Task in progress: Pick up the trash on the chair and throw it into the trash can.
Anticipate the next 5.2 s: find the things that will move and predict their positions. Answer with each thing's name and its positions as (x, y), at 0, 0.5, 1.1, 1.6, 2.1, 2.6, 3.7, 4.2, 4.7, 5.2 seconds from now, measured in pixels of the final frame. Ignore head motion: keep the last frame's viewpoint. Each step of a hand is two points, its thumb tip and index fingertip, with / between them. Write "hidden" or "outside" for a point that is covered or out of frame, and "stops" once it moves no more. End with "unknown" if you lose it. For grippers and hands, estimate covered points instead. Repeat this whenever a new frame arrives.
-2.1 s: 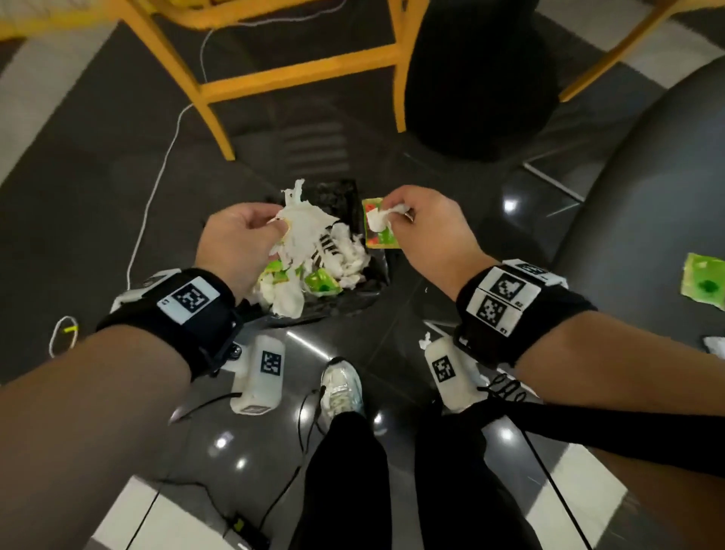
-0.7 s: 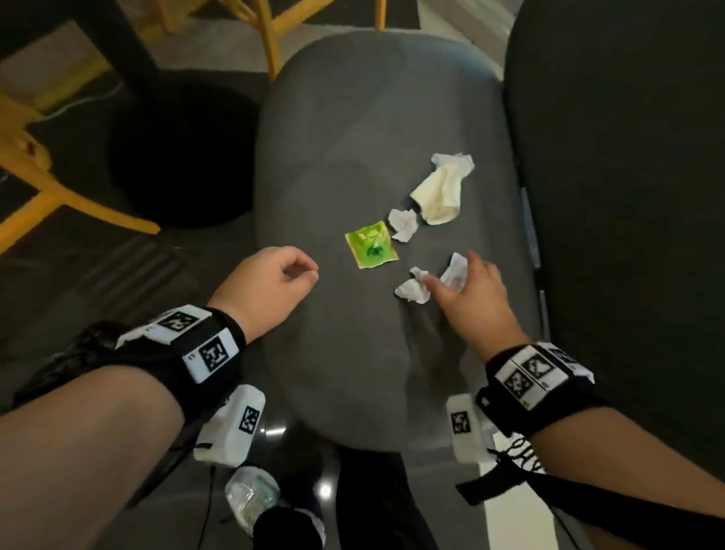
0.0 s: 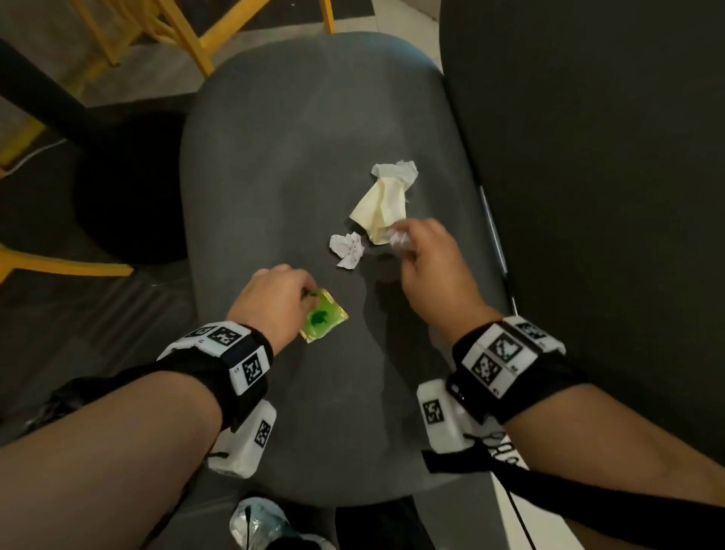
green sachet: (323, 315) (346, 308) (348, 327) (201, 342) (5, 540) (60, 516) stops
crumpled white paper scraps: (399, 239) (412, 240) (360, 294) (194, 331) outside outside hidden hidden hidden hidden
small crumpled white paper ball: (347, 249) (347, 249) (352, 295) (175, 341) outside hidden hidden hidden hidden hidden
crushed cream paper cup: (379, 209) (379, 209) (379, 209) (379, 209) (379, 209) (379, 209) (379, 209) (364, 239) (250, 267) outside
small white tissue: (397, 172) (397, 172) (397, 172) (397, 172) (397, 172) (397, 172) (397, 172) (364, 205) (331, 238) (59, 439)
left hand: (318, 295)/(316, 286) (342, 285)/(344, 281) (342, 309)/(346, 300) (126, 353)/(133, 341) outside outside (363, 236)/(340, 205) (372, 271)/(355, 218) (256, 302)/(223, 253) outside
right hand: (407, 249)/(388, 228) (411, 247)/(401, 229) (349, 301)/(338, 295) (192, 315)/(183, 327) outside outside/(14, 478) (400, 236)/(395, 193) (391, 230)/(365, 198) (330, 234)/(326, 233) (3, 474)/outside

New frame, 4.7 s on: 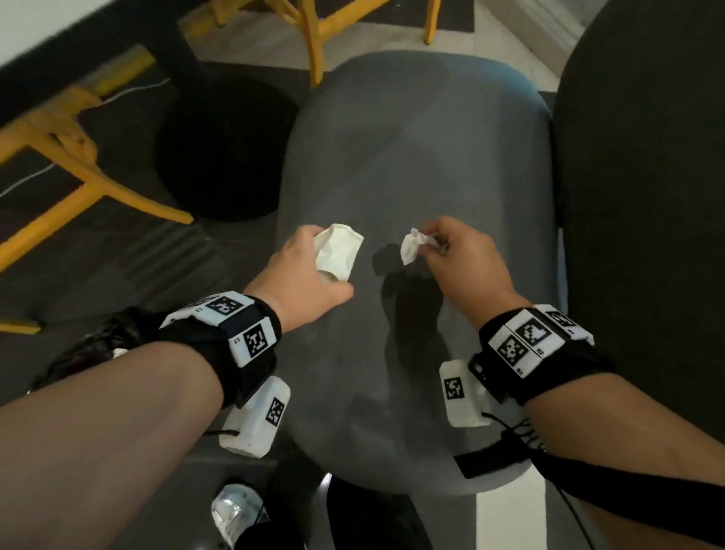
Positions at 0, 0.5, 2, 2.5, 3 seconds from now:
crushed cream paper cup: (336, 251) (58, 402) (72, 427) stops
small white tissue: (415, 244) (146, 359) (111, 369) stops
left hand: (346, 286)/(323, 234) (35, 459)/(21, 423) (6, 486)/(12, 468) (73, 521)/(89, 528) (59, 506)/(68, 507)
right hand: (425, 242)/(420, 240) (111, 377)/(102, 383) (82, 413)/(101, 379) (281, 423)/(282, 415) (290, 407)/(298, 403)

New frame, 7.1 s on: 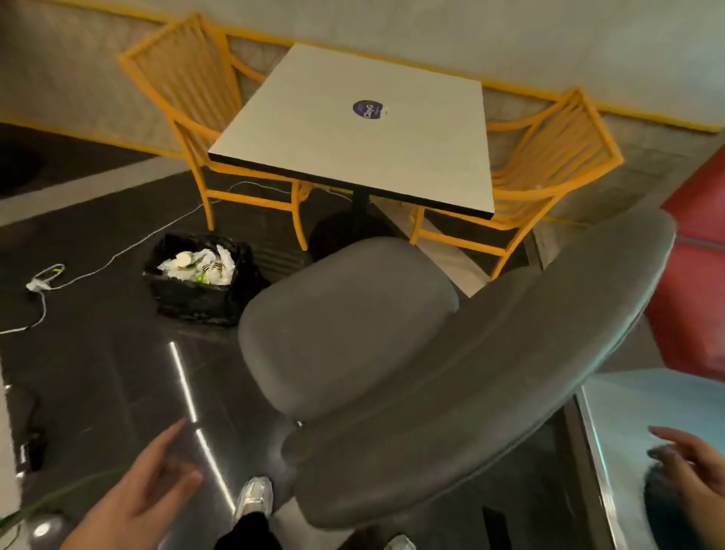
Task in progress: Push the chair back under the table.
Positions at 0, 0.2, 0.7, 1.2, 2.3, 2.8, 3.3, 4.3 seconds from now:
gray padded chair: (419, 357) (419, 357) (419, 357) (446, 340) (350, 310) (335, 308) (323, 266) (339, 220)

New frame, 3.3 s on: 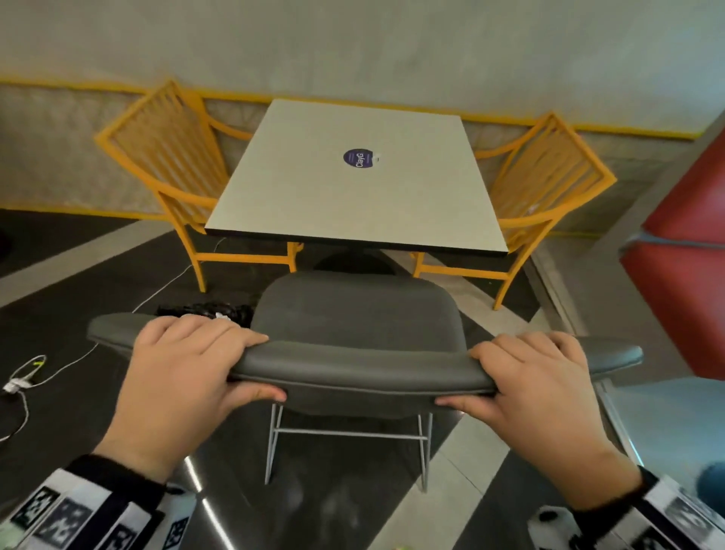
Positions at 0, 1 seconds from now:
gray padded chair: (360, 352) (364, 293)
left hand: (286, 392)/(252, 350) (313, 279)/(285, 259)
right hand: (439, 393)/(478, 374) (429, 276)/(462, 274)

